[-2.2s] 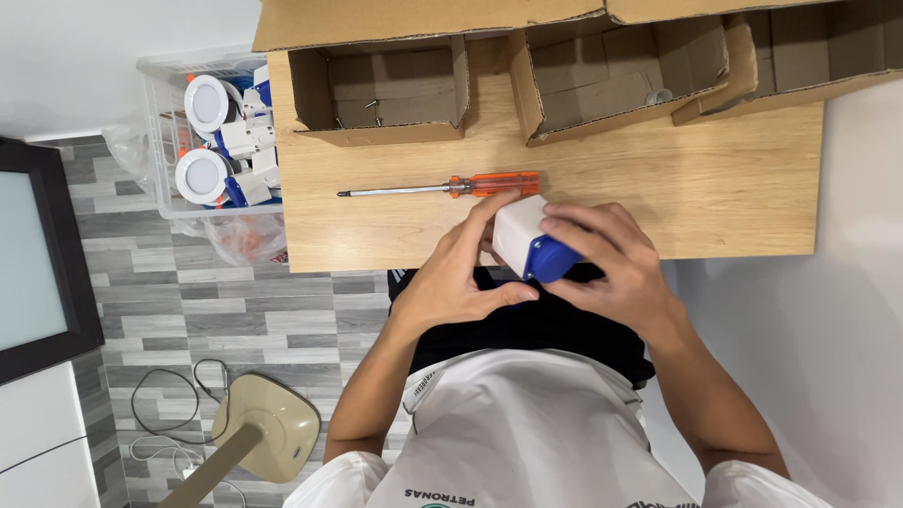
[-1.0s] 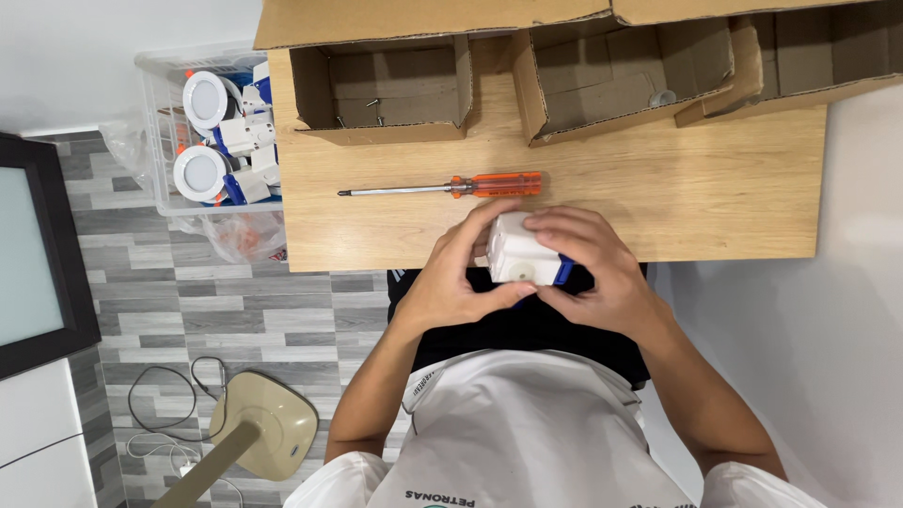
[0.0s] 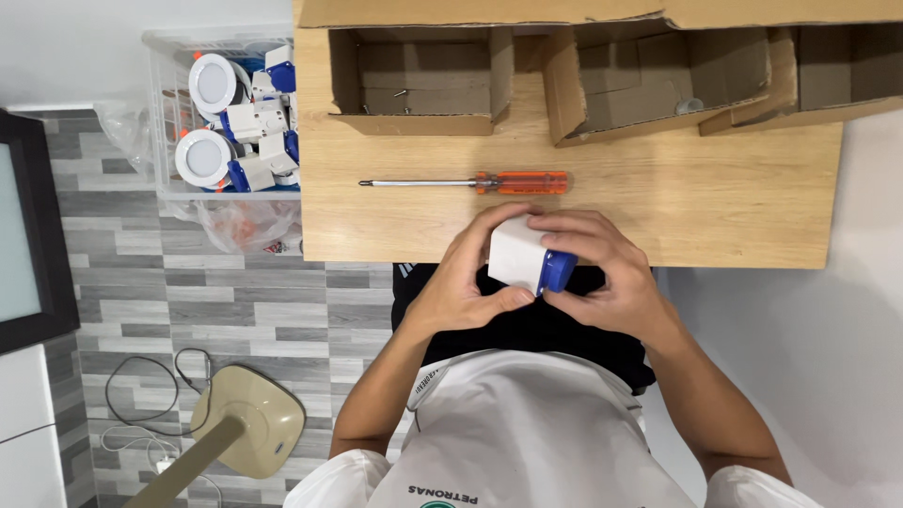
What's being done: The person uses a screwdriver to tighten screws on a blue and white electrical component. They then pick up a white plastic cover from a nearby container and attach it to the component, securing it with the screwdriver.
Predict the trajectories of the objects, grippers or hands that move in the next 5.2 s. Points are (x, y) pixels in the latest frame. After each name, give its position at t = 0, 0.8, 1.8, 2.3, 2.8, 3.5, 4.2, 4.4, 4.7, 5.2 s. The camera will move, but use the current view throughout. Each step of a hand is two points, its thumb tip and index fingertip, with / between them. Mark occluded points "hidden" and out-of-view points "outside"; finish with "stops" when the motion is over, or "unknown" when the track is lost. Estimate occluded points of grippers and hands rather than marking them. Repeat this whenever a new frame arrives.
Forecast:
assembled blue and white socket: (531, 258) (396, 310) (214, 188) (257, 174) stops
blue socket cover: hidden hidden hidden hidden hidden hidden outside (374, 66) (475, 252) (508, 274)
left hand: (536, 300)/(526, 200) (367, 282)/(403, 269) (218, 171)/(209, 172) (69, 39)/(30, 19) outside outside outside outside/(394, 19) (477, 224)/(491, 222) (522, 255)/(522, 258)
right hand: (530, 277)/(541, 236) (482, 295)/(469, 279) (558, 232)/(563, 220) (557, 244)/(562, 235) (561, 248)/(566, 238) (564, 249)/(565, 240) (563, 247)/(564, 236) (566, 244)/(564, 234) (608, 232)/(605, 213) outside

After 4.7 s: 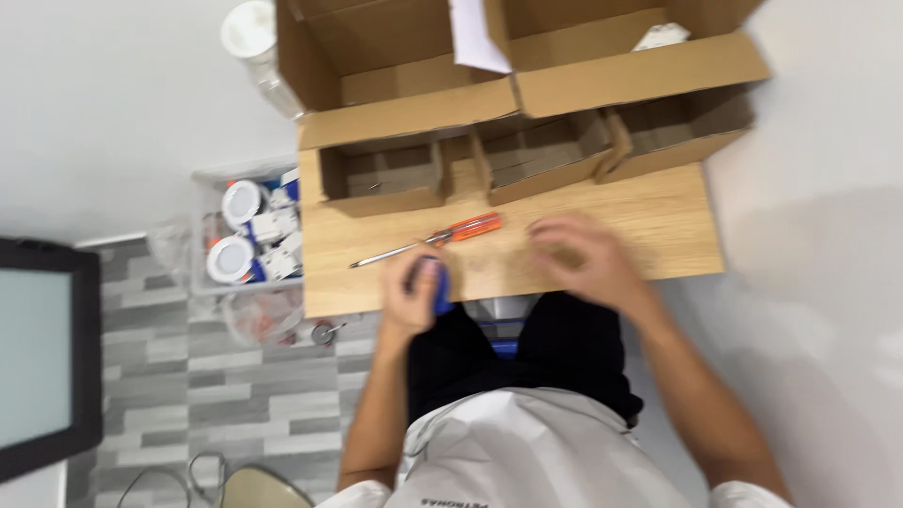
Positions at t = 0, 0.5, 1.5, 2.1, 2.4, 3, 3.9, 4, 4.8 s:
blue socket cover: (435, 285) (463, 300) (467, 295) (449, 272) (445, 266) (463, 267) (508, 248) stops
white plastic socket housing: (660, 37) hidden hidden (640, 86) (574, 230) (512, 266) (520, 265) (518, 260) (518, 257)
left hand: (432, 262)/(446, 262) (471, 283)/(474, 288) (480, 282)/(477, 283) (441, 270)/(453, 261) (442, 280)/(435, 262) (484, 295)/(449, 271) (521, 268)/(508, 244) stops
right hand: (536, 259)/(528, 244) (518, 61)/(519, 35) (634, 68)/(660, 47) (621, 128)/(658, 34) (552, 269)/(588, 194) (483, 291)/(511, 238) (506, 288)/(516, 228) (506, 289)/(516, 228) (505, 282)/(515, 227)

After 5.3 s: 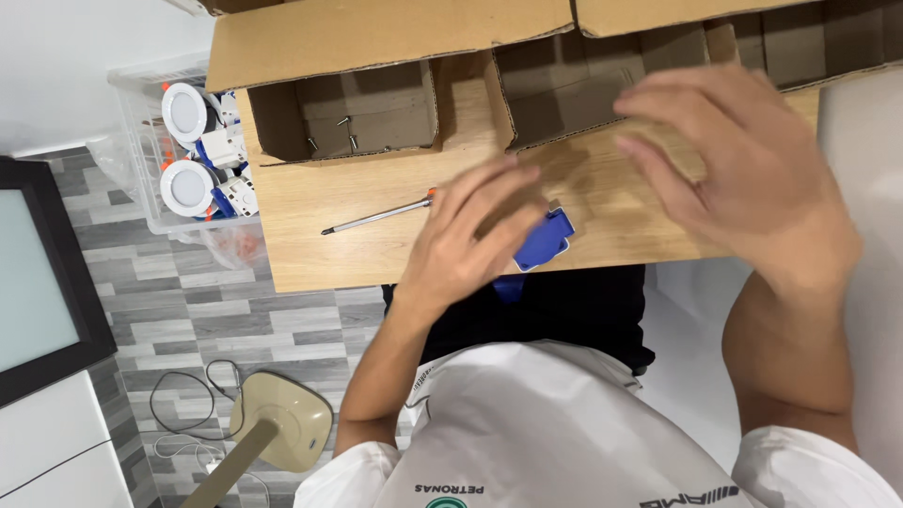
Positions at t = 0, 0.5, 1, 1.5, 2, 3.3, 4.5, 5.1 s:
blue socket cover: (543, 240) (543, 240) (543, 240) (543, 240) (543, 240) (524, 268) (552, 308) (488, 317)
white plastic socket housing: (545, 247) (545, 247) (545, 247) (545, 247) (545, 247) (525, 243) (543, 266) (496, 276)
small grey cable grommet: hidden hidden hidden hidden (691, 113) (566, 250) hidden hidden
small open cardboard box: (600, 85) (592, 100) (586, 100) (576, 82) (589, 88) stops
left hand: (536, 218)/(538, 205) (523, 184)/(548, 183) (523, 181)/(549, 182) (514, 154)/(550, 155) (550, 258)/(537, 216) (528, 279)/(514, 230) (516, 317)/(542, 302) (478, 307)/(475, 291)
right hand: (620, 134)/(629, 107) (612, 132)/(590, 109) (649, 96)/(636, 109) (636, 110)/(634, 105) (670, 121)/(687, 90) (570, 259)/(566, 242) (582, 237)/(566, 271) (502, 226)/(514, 216)

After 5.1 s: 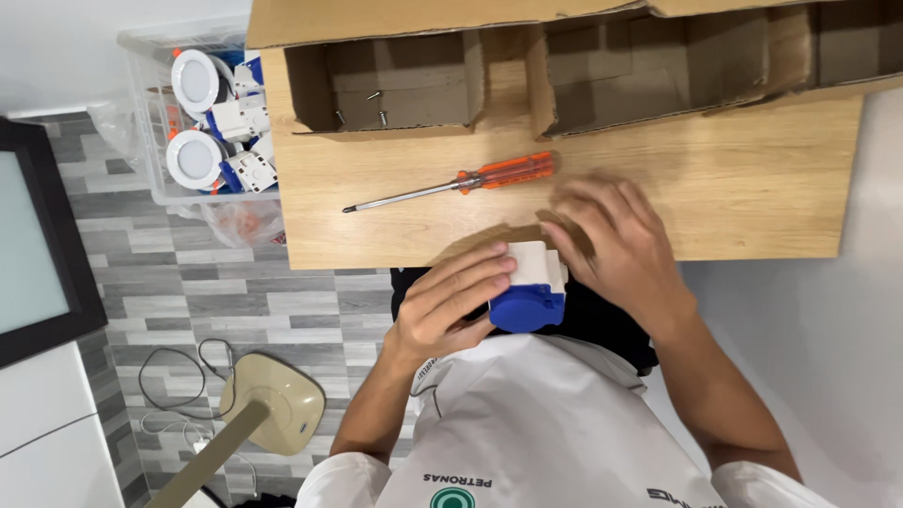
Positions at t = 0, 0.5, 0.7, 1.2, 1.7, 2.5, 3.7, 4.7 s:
blue socket cover: (526, 308) (512, 278) (517, 262) (521, 235) (520, 225) (521, 235) stops
white plastic socket housing: (531, 267) (519, 248) (521, 239) (528, 222) (529, 215) (490, 234) stops
orange-handled screwdriver: (464, 182) (463, 185) (493, 200) (562, 164) (502, 114) (566, 113) (692, 243) (731, 201)
small metal screw: (374, 95) (374, 95) (374, 95) hidden hidden (396, 90) (472, 237) (530, 220)
left hand: (517, 297)/(516, 280) (512, 281)/(499, 246) (509, 271)/(500, 232) (507, 243)/(501, 208) (505, 237)/(498, 199) (509, 270)/(475, 196) (465, 254)/(469, 245) (539, 253)/(516, 203)
right hand: (540, 216)/(554, 207) (505, 183)/(495, 165) (544, 212)/(553, 178) (652, 147)/(644, 146) (551, 142)/(575, 115) (653, 146)/(699, 109) (836, 266)/(848, 239) outside/(811, 171)

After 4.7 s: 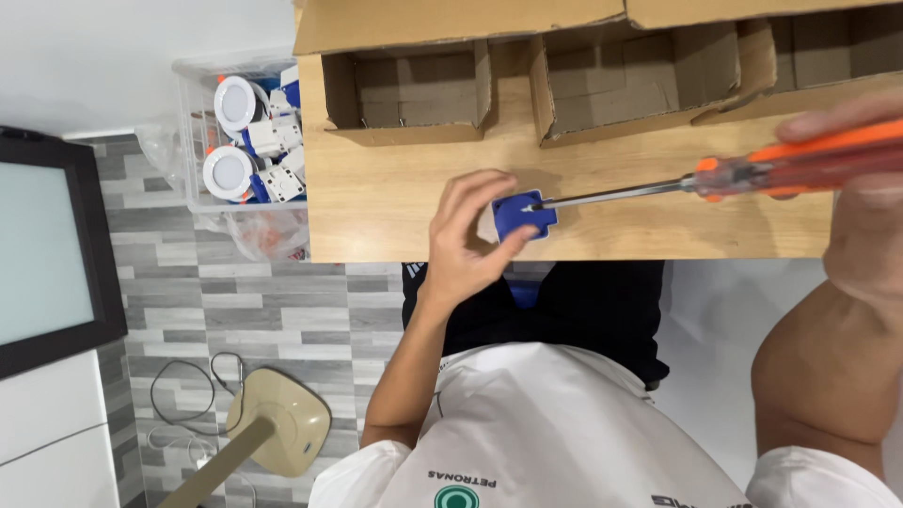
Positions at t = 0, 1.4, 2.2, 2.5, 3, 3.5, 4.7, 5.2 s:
orange-handled screwdriver: (713, 179) (604, 145) (592, 150) (592, 150) (582, 146) (597, 148) (601, 182) (584, 179)
left hand: (537, 230)/(514, 183) (551, 253)/(531, 188) stops
right hand: (877, 174)/(783, 149) (552, 185)/(583, 89) (531, 210)/(571, 85) (605, 158)/(555, 94) (555, 185)/(532, 91) (538, 171)/(559, 80) (664, 170)/(571, 135) (532, 218)/(555, 125)

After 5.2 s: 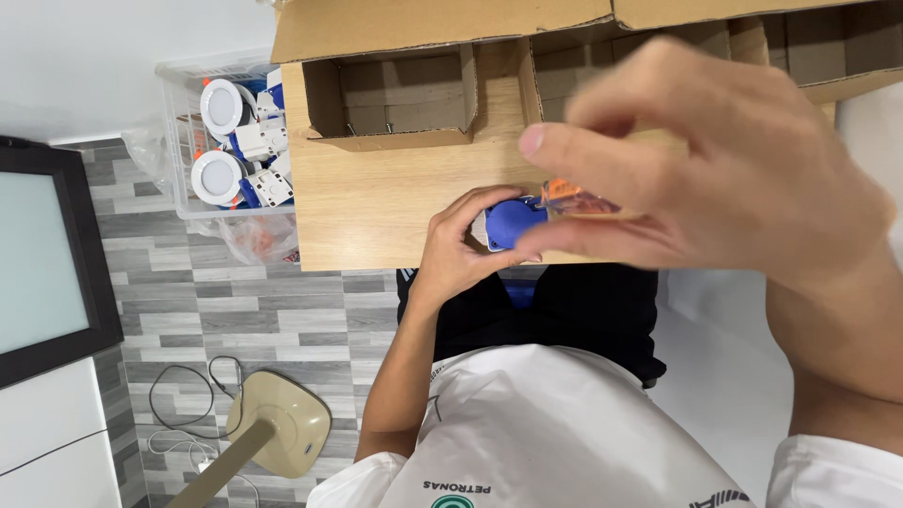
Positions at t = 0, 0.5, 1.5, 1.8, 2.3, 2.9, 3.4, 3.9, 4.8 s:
white plastic socket housing: (484, 227) (483, 227) (484, 228) (484, 228) (483, 228) (484, 228) (484, 227) (487, 229) (500, 237)
orange-handled screwdriver: (569, 198) (580, 190) (560, 206) (577, 218) (574, 224) (573, 223) (572, 222) (554, 192) (608, 194)
left hand: (539, 258)/(519, 193) (541, 260)/(520, 193) (540, 257)/(522, 192) (539, 260)/(517, 194) (532, 253)/(512, 197) (531, 244)/(514, 194) (539, 258)/(517, 189) (548, 253)/(517, 194) (555, 249)/(514, 193)
right hand: (517, 236)/(537, 143) (529, 212)/(551, 131) (508, 244)/(512, 153) (593, 193)/(542, 176) (521, 251)/(501, 182) (508, 254)/(521, 184) (598, 210)/(532, 185) (512, 214)/(532, 144) (707, 151)/(606, 176)

